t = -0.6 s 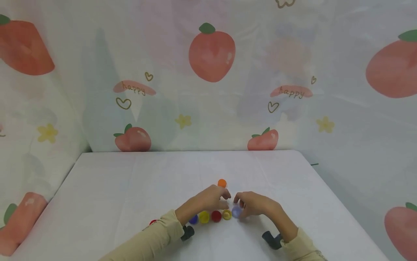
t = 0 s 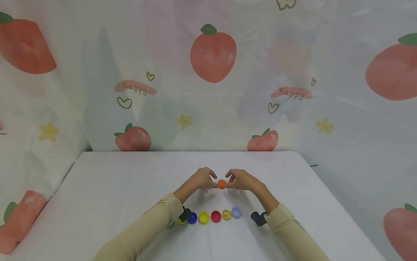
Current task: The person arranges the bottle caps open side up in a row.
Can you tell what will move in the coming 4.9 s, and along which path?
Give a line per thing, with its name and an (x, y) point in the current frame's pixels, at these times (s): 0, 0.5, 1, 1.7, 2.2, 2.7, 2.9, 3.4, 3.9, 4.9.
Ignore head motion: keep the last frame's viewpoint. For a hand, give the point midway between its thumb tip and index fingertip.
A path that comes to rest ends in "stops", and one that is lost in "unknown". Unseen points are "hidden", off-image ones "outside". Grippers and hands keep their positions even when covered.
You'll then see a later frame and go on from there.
orange bottle cap: (222, 184) (221, 184) (221, 183) (218, 181) (221, 170) (225, 172) (226, 177) (230, 190) (241, 198) (247, 207)
left hand: (225, 183) (222, 181) (224, 183) (224, 178) (228, 170) (231, 173) (231, 178) (234, 188) (241, 196) (247, 206)
right hand: (233, 183) (229, 181) (228, 184) (226, 180) (230, 173) (234, 177) (234, 180) (237, 191) (247, 199) (252, 208)

